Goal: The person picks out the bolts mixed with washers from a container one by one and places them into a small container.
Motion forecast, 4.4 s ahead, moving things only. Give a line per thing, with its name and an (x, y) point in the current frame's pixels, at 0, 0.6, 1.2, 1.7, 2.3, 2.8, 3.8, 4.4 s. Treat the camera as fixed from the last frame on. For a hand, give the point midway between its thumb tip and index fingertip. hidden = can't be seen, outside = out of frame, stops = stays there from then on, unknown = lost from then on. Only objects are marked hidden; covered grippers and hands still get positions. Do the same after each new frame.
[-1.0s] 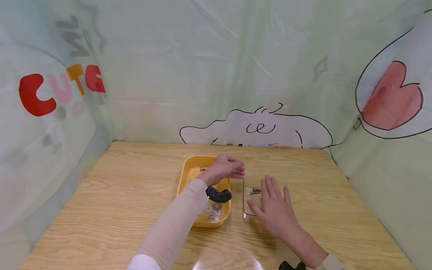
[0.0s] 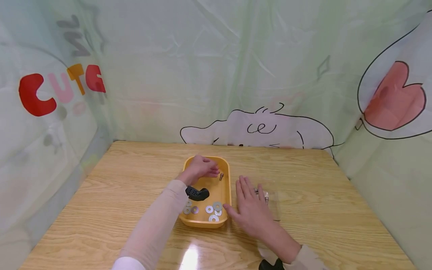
small silver bolt: (221, 177) (221, 177) (222, 177) (224, 177) (225, 178) (224, 177) (223, 168) (234, 167)
left hand: (227, 164) (224, 171) (230, 172) (233, 174) (236, 177) (236, 176) (235, 167) (246, 165)

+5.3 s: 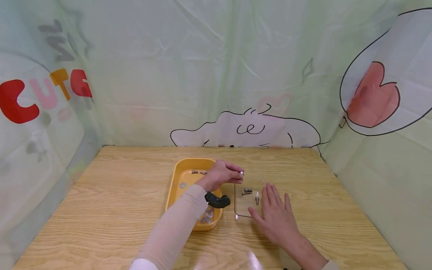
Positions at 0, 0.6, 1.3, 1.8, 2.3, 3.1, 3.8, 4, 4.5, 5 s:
small silver bolt: (242, 175) (250, 180) (254, 186) (255, 190) (257, 193) stops
left hand: (254, 173) (261, 179) (266, 185) (266, 189) (265, 189) (259, 178) (245, 171) (241, 170) (226, 167) (212, 164)

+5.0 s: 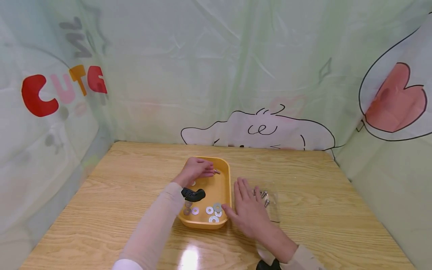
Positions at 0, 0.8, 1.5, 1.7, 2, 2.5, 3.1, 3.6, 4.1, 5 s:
small silver bolt: (205, 171) (205, 171) (208, 171) (211, 172) (214, 171) (221, 175) (224, 179) (225, 181) (225, 182) (223, 175)
small silver bolt: (213, 171) (213, 171) (213, 171) (217, 172) (219, 174) (223, 178) (225, 183) (225, 186) (225, 188) (224, 190)
small silver bolt: (217, 173) (217, 173) (217, 173) (220, 174) (222, 175) (223, 182) (223, 187) stops
left hand: (222, 164) (212, 162) (217, 167) (219, 169) (224, 167) (230, 170) (232, 174) (235, 176) (235, 177) (235, 173)
right hand: (239, 192) (233, 197) stops

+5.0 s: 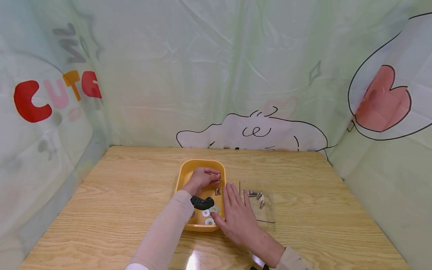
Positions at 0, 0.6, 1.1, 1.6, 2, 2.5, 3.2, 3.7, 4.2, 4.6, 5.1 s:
small silver bolt: (219, 177) (222, 173) (226, 170) (233, 170) (238, 174) (248, 180) (260, 188) (264, 194) (264, 197) (264, 198) hidden
left hand: (230, 174) (233, 170) (236, 167) (244, 168) (249, 171) (260, 177) (272, 186) (276, 191) (275, 192) stops
right hand: (228, 199) (230, 198) (239, 194) (252, 194) (264, 196) (271, 199) (275, 200) unknown

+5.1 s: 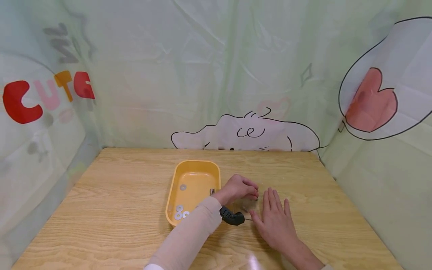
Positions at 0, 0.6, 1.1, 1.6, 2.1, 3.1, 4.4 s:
left hand: (267, 188) (258, 177) (246, 171) (232, 169) (224, 171) (219, 185) (227, 185)
right hand: (268, 199) (261, 195) unknown

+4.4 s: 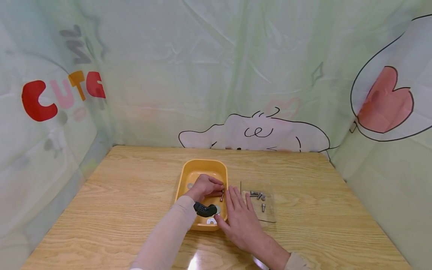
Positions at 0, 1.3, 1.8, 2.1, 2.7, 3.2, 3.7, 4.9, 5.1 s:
small silver bolt: (223, 191) (221, 183) (225, 178) (227, 175) (237, 176) (249, 183) (259, 192) (263, 202) (264, 207)
left hand: (234, 185) (233, 178) (236, 174) (238, 172) (247, 172) (260, 179) (271, 187) (273, 196) (272, 195)
right hand: (231, 201) (236, 199) (248, 195) (258, 195) (273, 198) (276, 201) (276, 201) unknown

